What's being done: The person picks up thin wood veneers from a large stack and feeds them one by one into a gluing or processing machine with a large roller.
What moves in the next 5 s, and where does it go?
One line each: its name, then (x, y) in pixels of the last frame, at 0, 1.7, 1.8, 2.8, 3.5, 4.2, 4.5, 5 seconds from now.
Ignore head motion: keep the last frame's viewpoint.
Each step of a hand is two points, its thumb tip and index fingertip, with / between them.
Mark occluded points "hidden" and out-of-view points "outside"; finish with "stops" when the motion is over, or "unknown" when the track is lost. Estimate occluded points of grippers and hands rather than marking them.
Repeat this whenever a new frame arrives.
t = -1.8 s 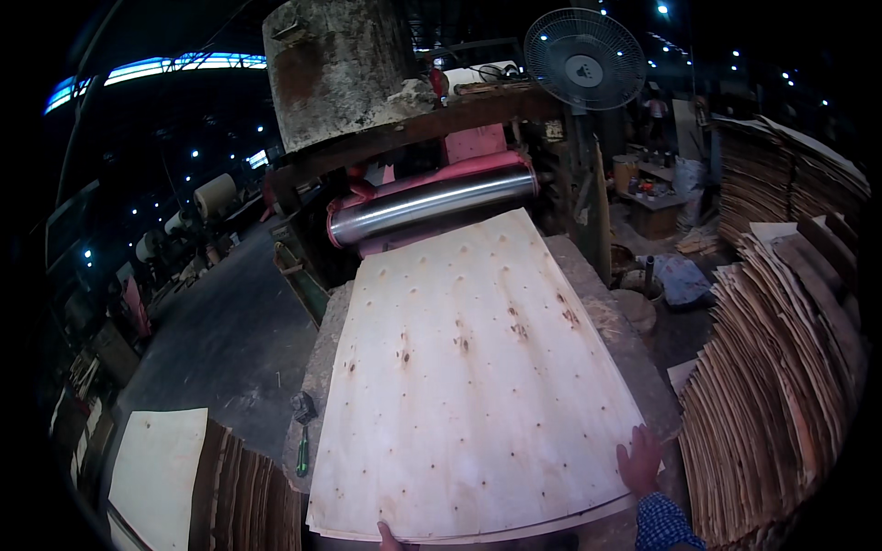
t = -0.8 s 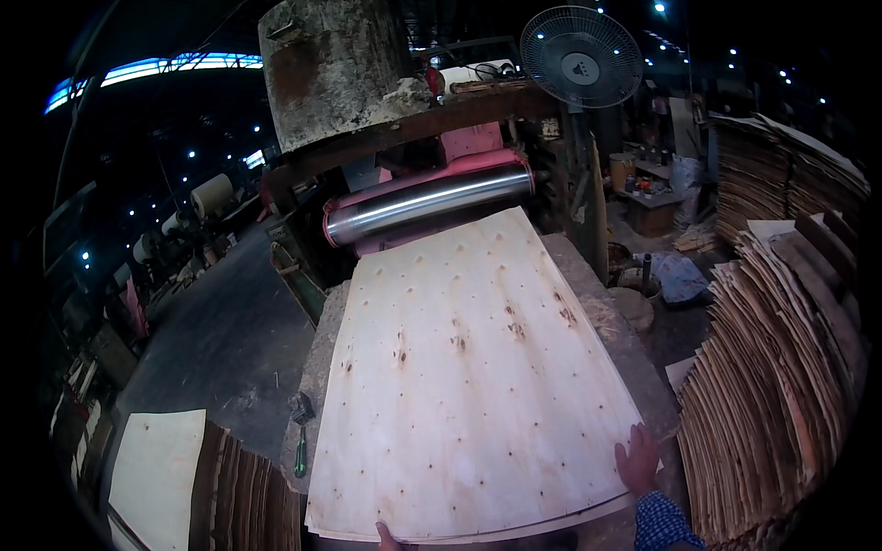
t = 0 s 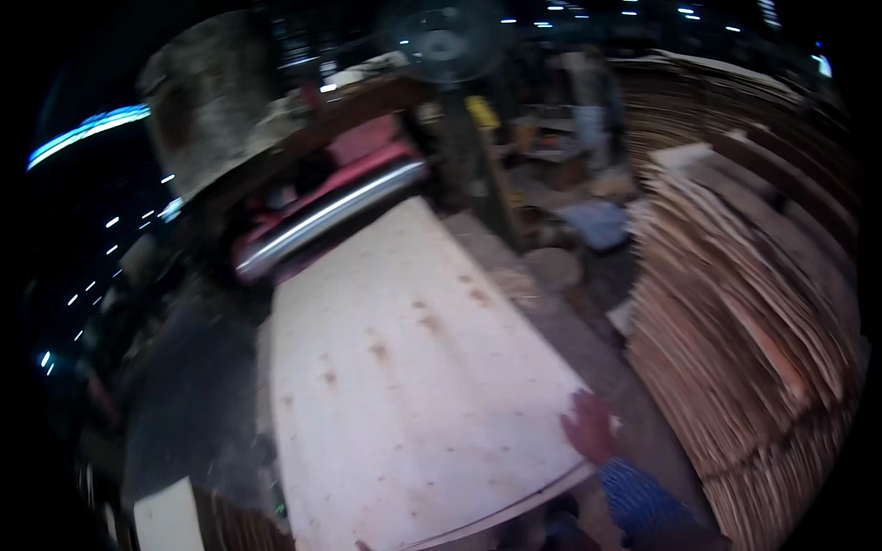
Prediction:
left hand: (355, 541)/(372, 538) (748, 514)/(744, 516) (755, 510)/(752, 512) unknown

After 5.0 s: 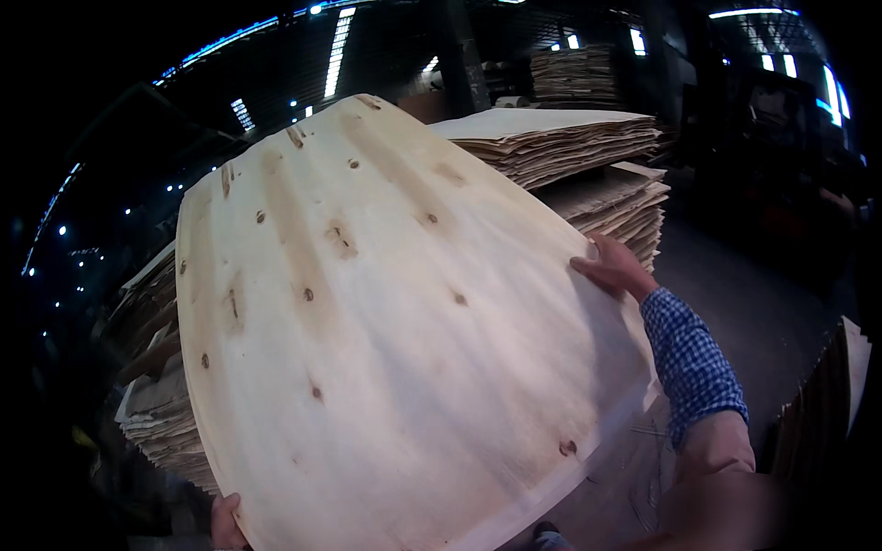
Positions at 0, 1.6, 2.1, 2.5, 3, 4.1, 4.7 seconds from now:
veneer sheet with brown streaks and dark knots: (386, 310) (351, 489) hidden hidden hidden hidden hidden
left hand: (235, 498)/(244, 485) outside unknown
right hand: (576, 263)/(593, 244) (652, 418)/(642, 397) (491, 525)/(494, 494) outside (144, 519)/(151, 522) (212, 529)/(207, 519) (144, 504)/(148, 511)

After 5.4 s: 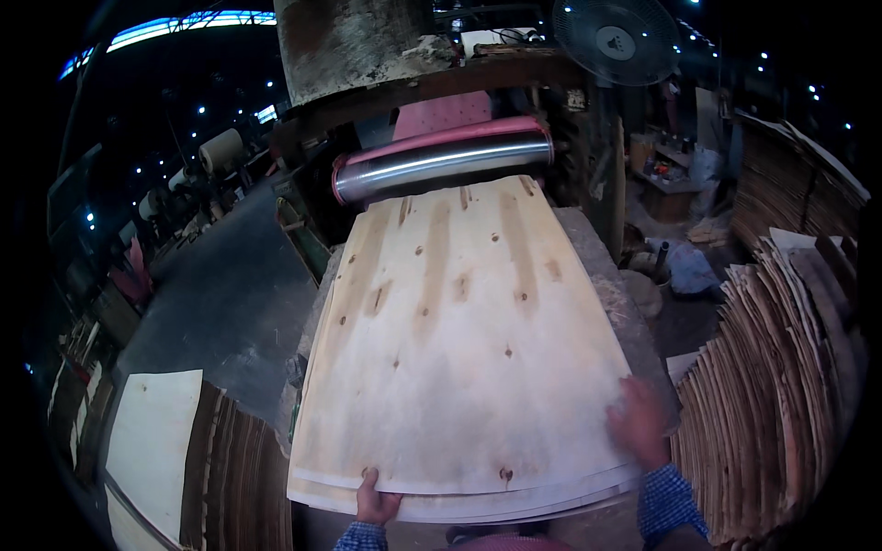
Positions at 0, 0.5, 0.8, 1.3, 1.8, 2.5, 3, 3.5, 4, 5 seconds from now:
veneer sheet with brown streaks and dark knots: (462, 320) (327, 331) (319, 277) (413, 247) (378, 226) (378, 226) hidden hidden hidden hidden
plain pale veneer sheet with small knots: hidden hidden (436, 462) (423, 390) (392, 365) (396, 342) (396, 279) (417, 258) (414, 222) hidden
veneer sheet with a teardrop knot: hidden hidden hidden hidden hidden hidden (438, 453) (414, 408) (411, 365) (389, 298)
left hand: (375, 467)/(387, 456) (399, 484)/(401, 467) (359, 432)/(373, 424) (310, 478)/(308, 474) (275, 464)/(293, 458) (348, 500)/(354, 479) (310, 463)/(322, 458) (298, 485)/(301, 483) (315, 498)/(332, 486) (310, 449)/(323, 438)
right hand: (607, 416)/(619, 388) (502, 502)/(490, 465) (496, 416)/(481, 377) (485, 313)/(485, 294) (511, 445)/(511, 421) (519, 513)/(503, 477) (499, 391)/(484, 358) (481, 323)/(482, 307) (491, 487)/(495, 459) (510, 431)/(490, 393)

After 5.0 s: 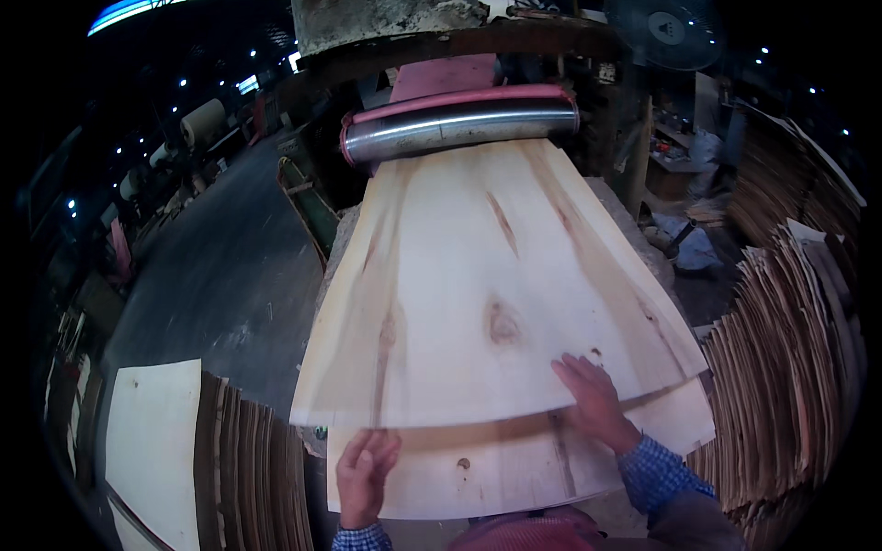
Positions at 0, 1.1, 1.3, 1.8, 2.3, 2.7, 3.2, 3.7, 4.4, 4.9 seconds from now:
veneer sheet with a teardrop knot: (482, 262) (453, 189) (453, 189) (453, 189) hidden hidden hidden hidden hidden hidden
veneer sheet with a central brown band: (489, 466) (483, 339) (480, 354) (488, 355) (461, 244) (459, 220) (444, 184) (444, 184) hidden hidden
pale veneer sheet with tan stripes: hidden hidden hidden hidden (494, 433) (475, 383) (482, 341) (480, 334) (461, 245) (453, 223)
tan veneer sheet: hidden hidden hidden hidden hidden hidden hidden hidden (484, 419) (468, 378)
left hand: (359, 453)/(367, 436) (365, 516)/(372, 494) (389, 497)/(390, 475) (383, 524)/(385, 502) (324, 469)/(324, 463) (336, 480)/(333, 475) (383, 511)/(385, 488) (399, 507)/(400, 483) (305, 465)/(311, 458) (337, 476)/(332, 472)
right hand: (577, 403)/(558, 364) (552, 463)/(556, 433) (561, 500)/(561, 465) (598, 509)/(588, 478) (565, 339)/(546, 311) (524, 294)/(523, 276) (556, 484)/(558, 452) (581, 497)/(571, 464) (554, 329)/(535, 304) (515, 304)/(516, 287)

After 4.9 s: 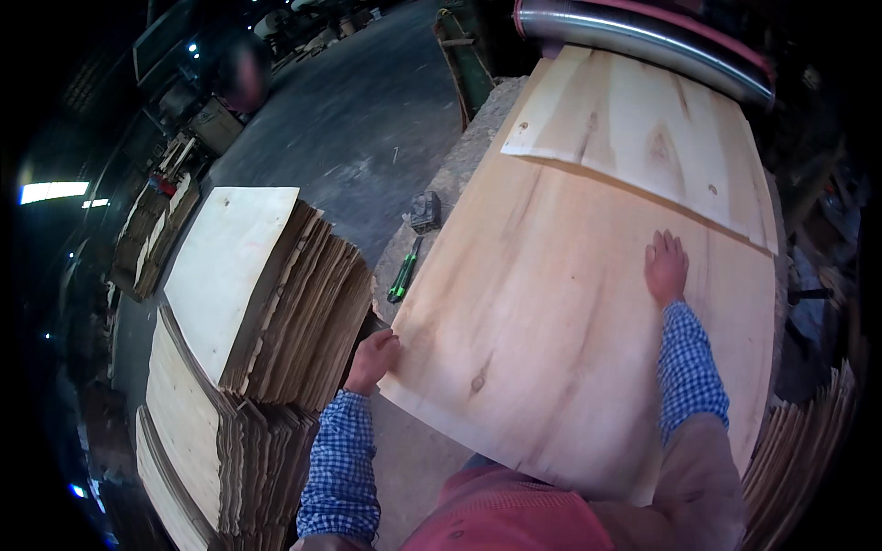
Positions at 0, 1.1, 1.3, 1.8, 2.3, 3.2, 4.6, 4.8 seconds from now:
tan veneer sheet: (572, 303) (614, 318) (621, 323) (643, 271) (661, 167) (669, 99) hidden hidden
tan veneer sheet: hidden hidden hidden (505, 444) (571, 364) (621, 327) (637, 159) (638, 142)
tan veneer sheet: hidden hidden hidden hidden hidden hidden (560, 338) (574, 307)
left hand: (395, 340)/(392, 333) (415, 381)/(424, 368) (416, 393)/(425, 377) (421, 409)/(429, 387) (417, 397)/(427, 389) (431, 386)/(447, 348) (385, 347)/(384, 336) (390, 336)/(388, 329)
right hand: (651, 252)/(659, 235) (583, 469)/(600, 450) (604, 465)/(620, 445) (580, 454)/(590, 425) (627, 283)/(635, 263) (585, 486)/(618, 454) (680, 257)/(679, 230) (659, 282)/(666, 266)

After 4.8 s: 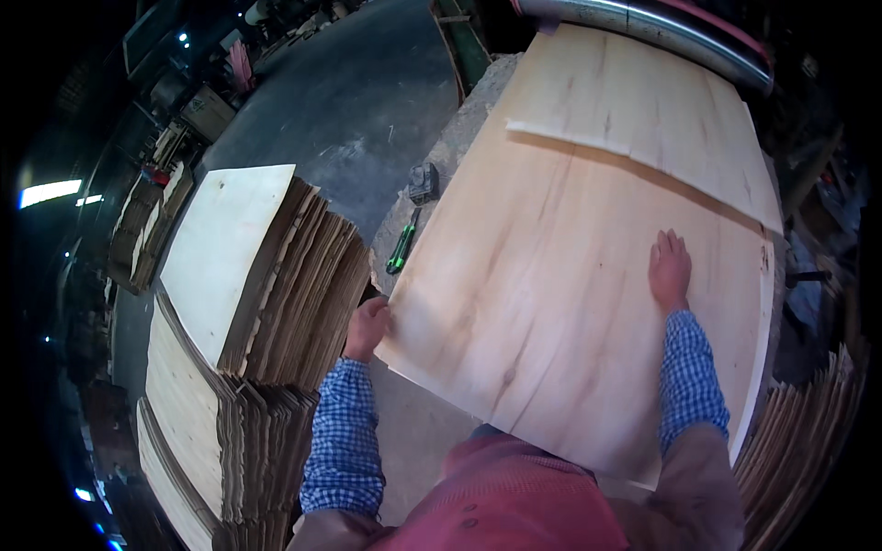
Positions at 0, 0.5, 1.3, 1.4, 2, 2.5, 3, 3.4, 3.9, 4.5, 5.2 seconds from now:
tan veneer sheet: (572, 275) (593, 249) (638, 197) (643, 173) (629, 115) (639, 84) (639, 84) hidden hidden hidden hidden
white veneer sheet with a row of knots: hidden hidden (548, 419) (548, 419) (569, 281) (576, 267) (595, 257) (644, 194) (619, 143) (628, 100) (628, 100)
white veneer sheet with tiny knots: hidden hidden hidden hidden hidden hidden hidden (530, 404) (530, 404) (559, 277) (596, 247)
left hand: (388, 309)/(385, 303) (402, 349)/(420, 335) (440, 315)/(457, 304) (428, 279)/(449, 270) (392, 312)/(394, 307) (419, 354)/(430, 336) (414, 360)/(420, 329) (417, 319)/(434, 307) (396, 376)/(402, 374) (401, 364)/(414, 351) (409, 379)/(417, 347)
right hand: (656, 251)/(663, 235) (593, 436)/(621, 407) (627, 417)/(639, 374) (643, 368)/(651, 323) (654, 235)/(657, 217) (590, 430)/(615, 402) (601, 462)/(611, 422) (639, 407)/(650, 360) (671, 242)/(671, 211) (604, 395)/(621, 367) (600, 467)/(611, 428)

